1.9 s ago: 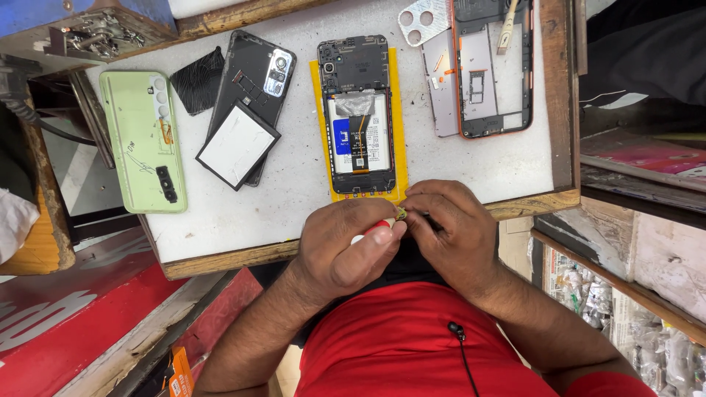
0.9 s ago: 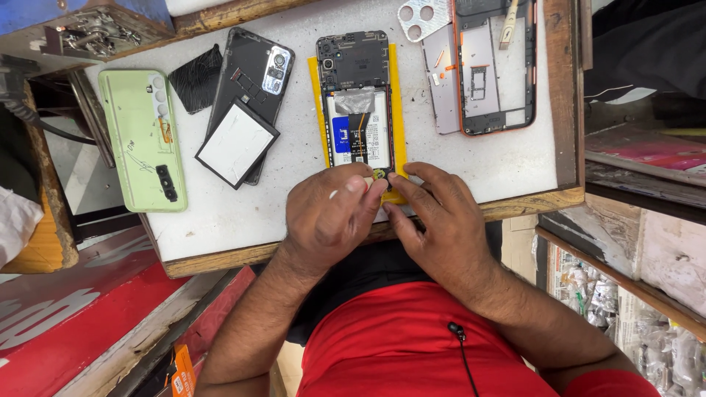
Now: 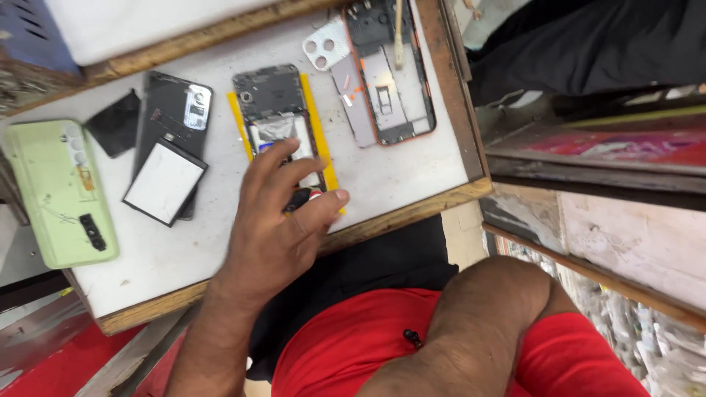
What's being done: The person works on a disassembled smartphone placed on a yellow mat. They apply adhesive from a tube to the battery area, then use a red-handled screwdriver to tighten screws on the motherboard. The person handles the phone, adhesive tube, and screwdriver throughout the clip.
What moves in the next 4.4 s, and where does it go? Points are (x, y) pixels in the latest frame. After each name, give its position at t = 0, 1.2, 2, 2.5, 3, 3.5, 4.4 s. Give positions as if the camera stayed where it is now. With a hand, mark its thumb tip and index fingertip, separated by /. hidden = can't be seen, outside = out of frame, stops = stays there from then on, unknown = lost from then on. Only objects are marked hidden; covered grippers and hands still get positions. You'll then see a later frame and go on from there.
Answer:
red-handled screwdriver: (317, 196) hidden (307, 195) (309, 196) (331, 201) hidden hidden
left hand: (325, 211)/(343, 197) (320, 210)/(349, 194) (336, 203)/(335, 186) (348, 196)/(327, 183) (346, 222)/(359, 209) (319, 208)/(351, 191) (331, 211)/(358, 196)
right hand: outside (349, 205)/(314, 172) (342, 199)/(331, 174) (339, 199)/(334, 177) (346, 198)/(339, 176) (351, 202)/(332, 153) (339, 202)/(319, 158)

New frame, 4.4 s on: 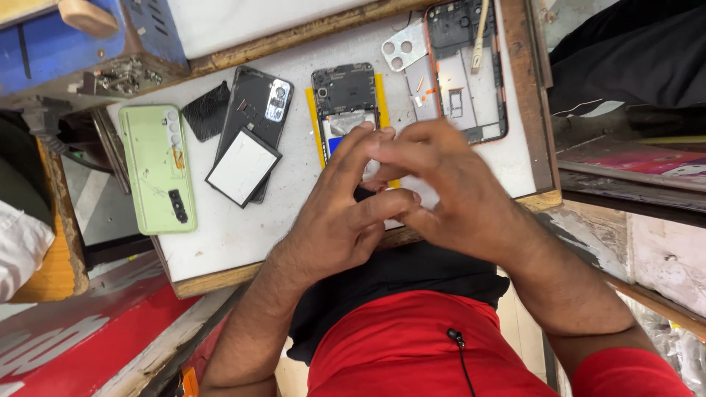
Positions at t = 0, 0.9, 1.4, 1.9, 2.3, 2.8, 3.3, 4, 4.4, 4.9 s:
red-handled screwdriver: hidden hidden hidden (391, 186) (387, 189) (382, 193) (65, 178) (89, 184) (300, 203) (314, 208)
left hand: (380, 207)/(412, 193) (377, 212)/(407, 194) (381, 213)/(413, 191) (387, 214)/(412, 194) (388, 215)/(415, 197) (392, 206)/(409, 190) (89, 169)/(18, 174) (114, 174)/(53, 181) (324, 210)/(278, 177) (336, 214)/(292, 182)
right hand: (390, 198)/(377, 153) (397, 192)/(387, 150) (396, 193)/(382, 145) (398, 191)/(390, 150) (397, 199)/(396, 147) (392, 195)/(415, 152) (432, 191)/(438, 196) (432, 195)/(436, 192) (401, 204)/(409, 201) (383, 220)/(384, 209)

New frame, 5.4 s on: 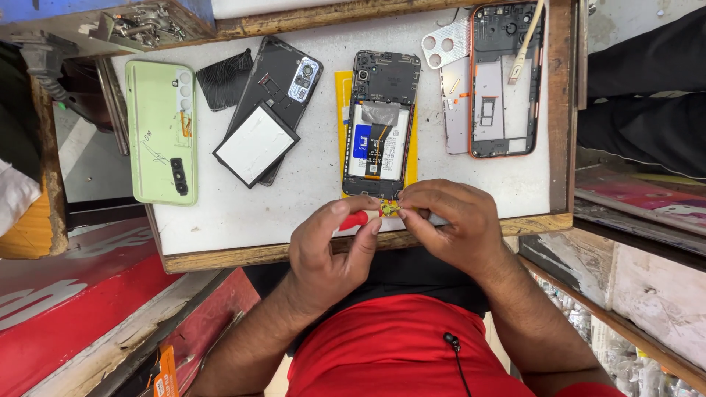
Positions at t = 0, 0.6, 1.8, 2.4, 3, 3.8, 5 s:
red-handled screwdriver: (356, 219) (375, 220) (356, 205) (377, 210) (391, 198) (386, 206) (397, 223)
left hand: (378, 222)/(345, 203) (389, 224)/(367, 211) (375, 202)/(348, 190) (385, 221)/(396, 215) (383, 221)/(410, 202) (399, 239)/(409, 212) (409, 233)/(442, 232)
right hand: (403, 211)/(406, 202) (402, 211)/(403, 202) (424, 189)/(433, 180) (421, 192)/(423, 193) (411, 196)/(408, 187) (407, 199)/(402, 182) (410, 193)/(410, 181)

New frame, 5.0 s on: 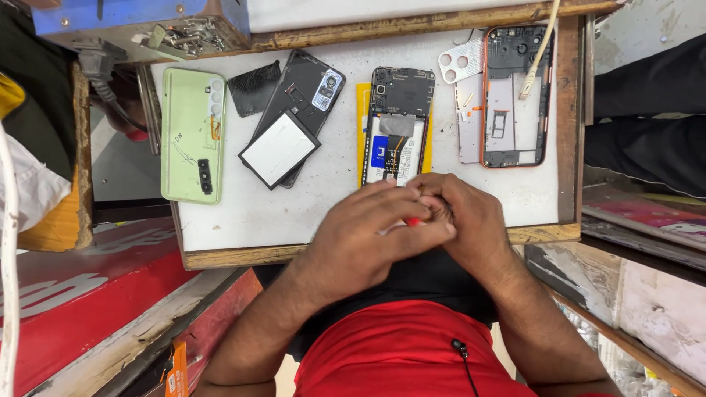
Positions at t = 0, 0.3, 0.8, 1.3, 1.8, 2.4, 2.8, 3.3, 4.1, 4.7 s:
red-handled screwdriver: (413, 222) (424, 229) (395, 217) (395, 208) (126, 143) (173, 160) (314, 158) (322, 151) (324, 160) (323, 163)
opened smartphone with exposed battery: (397, 136) (402, 132) (415, 129) (411, 125) (399, 128) stops
left hand: (422, 233)/(454, 231) (424, 243)/(460, 243) (413, 237)/(423, 223) (400, 225)/(428, 215) (147, 139)/(66, 123) (205, 155)/(131, 144) (335, 160)/(290, 123) (342, 153)/(300, 117) (347, 162)/(302, 128) (343, 163)/(297, 131)
right hand: (422, 198)/(423, 186) (421, 200)/(419, 183) (413, 212)/(404, 177) (399, 200)/(405, 177) (437, 190)/(435, 188) (454, 206)/(456, 205) (460, 222)/(452, 229) (453, 210)/(452, 204) (463, 206)/(461, 198) (409, 208)/(412, 202)

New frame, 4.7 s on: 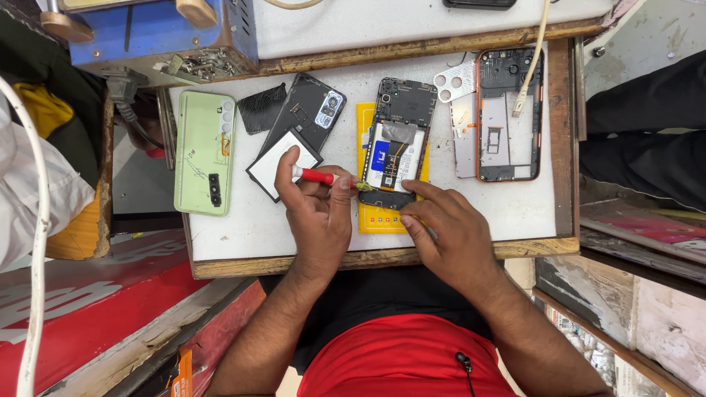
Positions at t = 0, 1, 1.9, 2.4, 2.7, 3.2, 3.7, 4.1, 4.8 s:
red-handled screwdriver: (325, 179) hidden hidden hidden hidden hidden hidden (222, 157) (149, 145)
left hand: (344, 178)/(302, 149) (377, 207)/(400, 187) (381, 199)/(400, 181) (378, 202)/(404, 188) (383, 206)/(407, 191) (381, 208)/(404, 199) (374, 198)/(388, 179) (251, 158)/(225, 146) (175, 143)/(117, 126)
right hand: (407, 220)/(410, 215) (404, 225)/(410, 217) (415, 213)/(407, 196) (404, 220)/(406, 197) (405, 219)/(407, 198) (403, 220)/(406, 200) (403, 220)/(404, 199) (437, 212)/(436, 215) (468, 233)/(461, 231)

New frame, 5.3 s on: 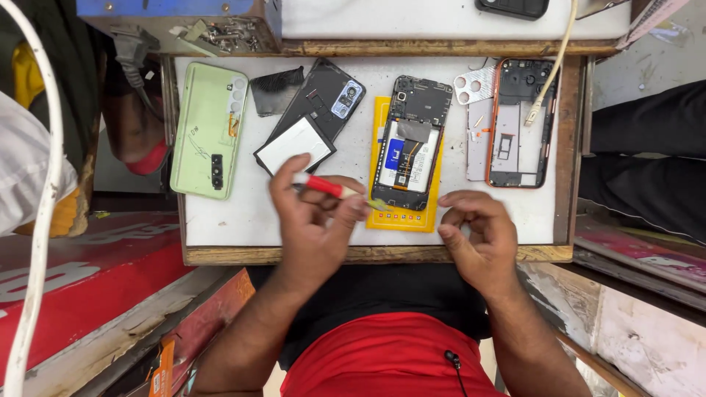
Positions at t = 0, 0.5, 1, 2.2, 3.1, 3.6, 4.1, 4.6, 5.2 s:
red-handled screwdriver: (331, 189) (364, 198) (391, 231) (399, 210) hidden hidden (433, 214) stops
left hand: (355, 199)/(311, 160) (387, 213)/(351, 170) (412, 236)/(388, 218) (423, 217)/(413, 202) (430, 218)/(460, 207) (434, 219)/(463, 206) (436, 228)/(469, 223) (434, 232)/(471, 229) (438, 227)/(474, 228)
right hand: (439, 227)/(461, 205) (415, 227)/(419, 220) (412, 227)/(417, 221) (434, 200)/(425, 186) (438, 203)/(429, 176) (431, 205)/(425, 193) (423, 217)/(418, 191) (426, 221)/(422, 197) (430, 220)/(423, 196)

